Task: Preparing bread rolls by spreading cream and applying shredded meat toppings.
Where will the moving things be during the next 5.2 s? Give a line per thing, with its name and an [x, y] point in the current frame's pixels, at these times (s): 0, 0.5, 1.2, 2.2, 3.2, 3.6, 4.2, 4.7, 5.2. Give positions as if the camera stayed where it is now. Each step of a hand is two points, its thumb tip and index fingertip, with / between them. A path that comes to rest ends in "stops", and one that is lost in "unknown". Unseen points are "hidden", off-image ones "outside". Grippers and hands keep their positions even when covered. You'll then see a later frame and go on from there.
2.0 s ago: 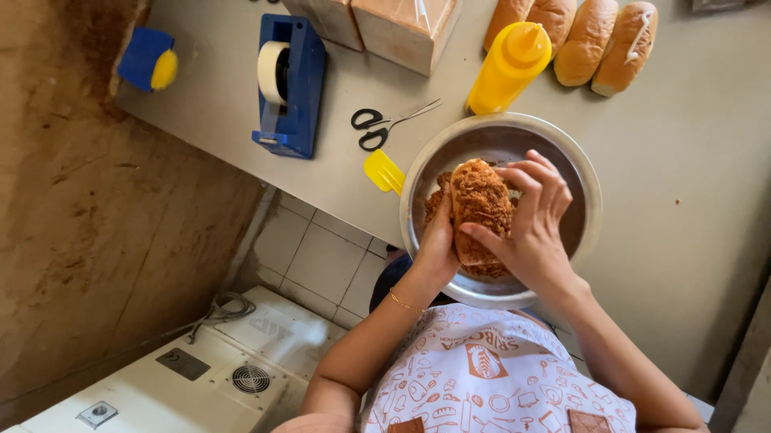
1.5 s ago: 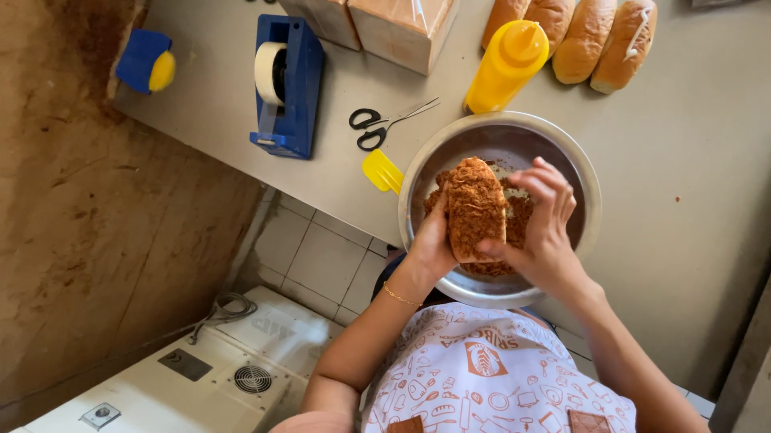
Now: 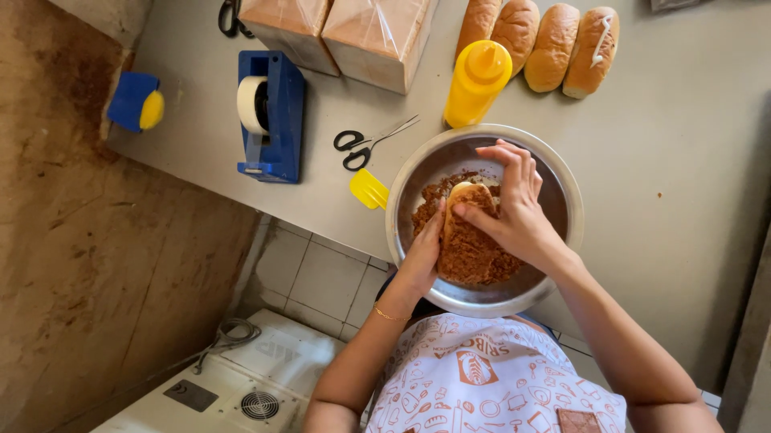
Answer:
bread roll coated with shredded meat: [467, 232] [470, 237] [469, 222] [509, 215] [487, 231] [484, 232] [484, 233] [478, 229] [464, 219]
left hand: [442, 209]/[453, 202] [447, 206]/[464, 203] [437, 190]/[471, 197] [433, 180]/[455, 189] [470, 209]/[488, 209] [468, 206]/[485, 203] [467, 207]/[492, 201] [454, 212]/[472, 200] [434, 203]/[451, 189]
right hand: [452, 210]/[482, 151] [471, 189]/[485, 137] [484, 216]/[506, 166] [536, 256]/[578, 181] [512, 230]/[483, 208] [502, 250]/[477, 217] [504, 252]/[483, 211] [544, 199]/[536, 171] [503, 242]/[494, 227]

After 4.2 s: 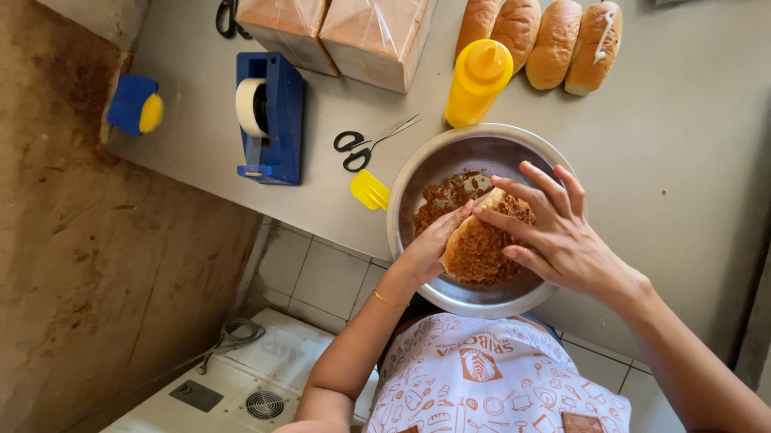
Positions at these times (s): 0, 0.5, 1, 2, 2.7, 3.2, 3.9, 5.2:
bread roll coated with shredded meat: [484, 233] [479, 229] [464, 219] [479, 223] [480, 222] [481, 224] [482, 222] [476, 242]
left hand: [466, 207]/[492, 200] [454, 212]/[472, 200] [433, 203]/[451, 189] [452, 202]/[466, 184] [454, 200]/[465, 184] [456, 203]/[467, 187] [451, 205]/[465, 187] [461, 220]/[474, 204]
right hand: [504, 253]/[483, 211] [544, 199]/[536, 170] [505, 241]/[495, 226] [490, 216]/[478, 216] [481, 226]/[478, 217] [483, 214]/[479, 211] [483, 221]/[492, 178] [474, 197]/[475, 168]

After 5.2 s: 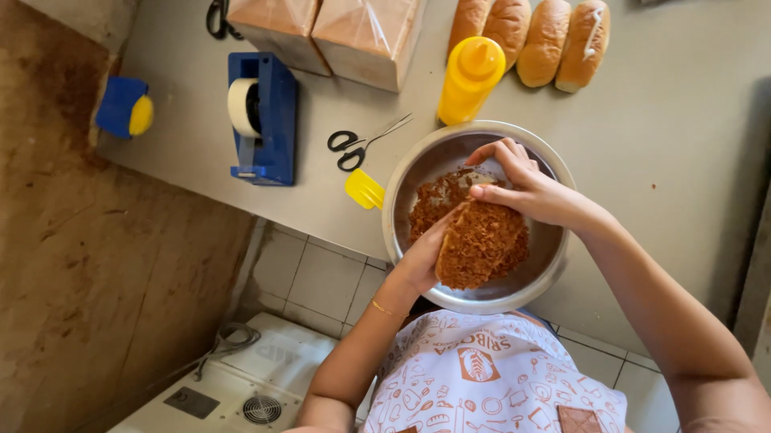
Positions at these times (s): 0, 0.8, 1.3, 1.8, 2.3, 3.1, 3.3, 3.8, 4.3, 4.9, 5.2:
bread roll coated with shredded meat: [473, 238] [469, 224] [470, 216] [461, 206] [457, 203] [460, 204] [463, 206] [468, 208] [467, 206] [472, 206] [474, 211]
left hand: [458, 217]/[471, 201] [449, 205]/[468, 201] [442, 197]/[466, 200] [431, 193]/[454, 193] [429, 191]/[448, 191] [432, 189]/[453, 194] [434, 188]/[455, 195] [443, 202]/[463, 193] [438, 191]/[450, 180] [437, 199]/[438, 177] [439, 201]/[443, 180]
right hand: [472, 193]/[472, 164] [476, 212]/[486, 153] [470, 231]/[496, 161] [503, 221]/[508, 219] [473, 237]/[469, 235] [452, 243]/[488, 208] [452, 234]/[491, 197] [471, 217]/[511, 174] [465, 238]/[507, 184] [441, 217]/[486, 159] [440, 214]/[486, 150]

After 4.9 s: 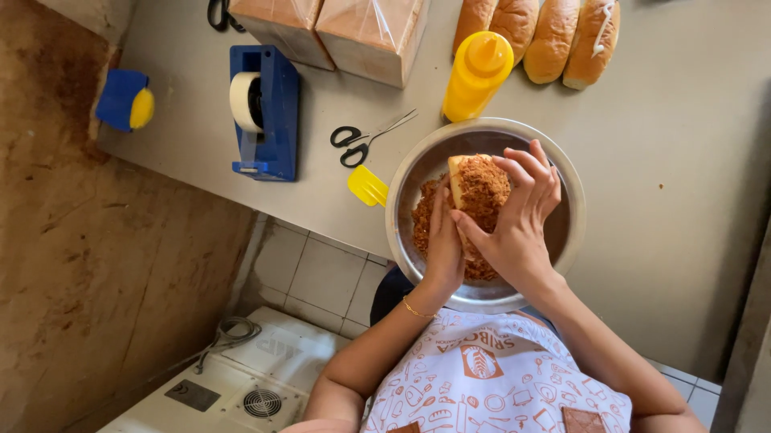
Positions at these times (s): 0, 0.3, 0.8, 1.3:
bread roll coated with shredded meat: [479, 204] [480, 209] [480, 223] [478, 219]
left hand: [444, 196]/[445, 174] [445, 198]/[449, 177] [453, 209]/[459, 186] [446, 205]/[468, 199]
right hand: [448, 216]/[496, 157] [447, 212]/[496, 147] [469, 187]/[500, 128] [475, 203]/[510, 146]

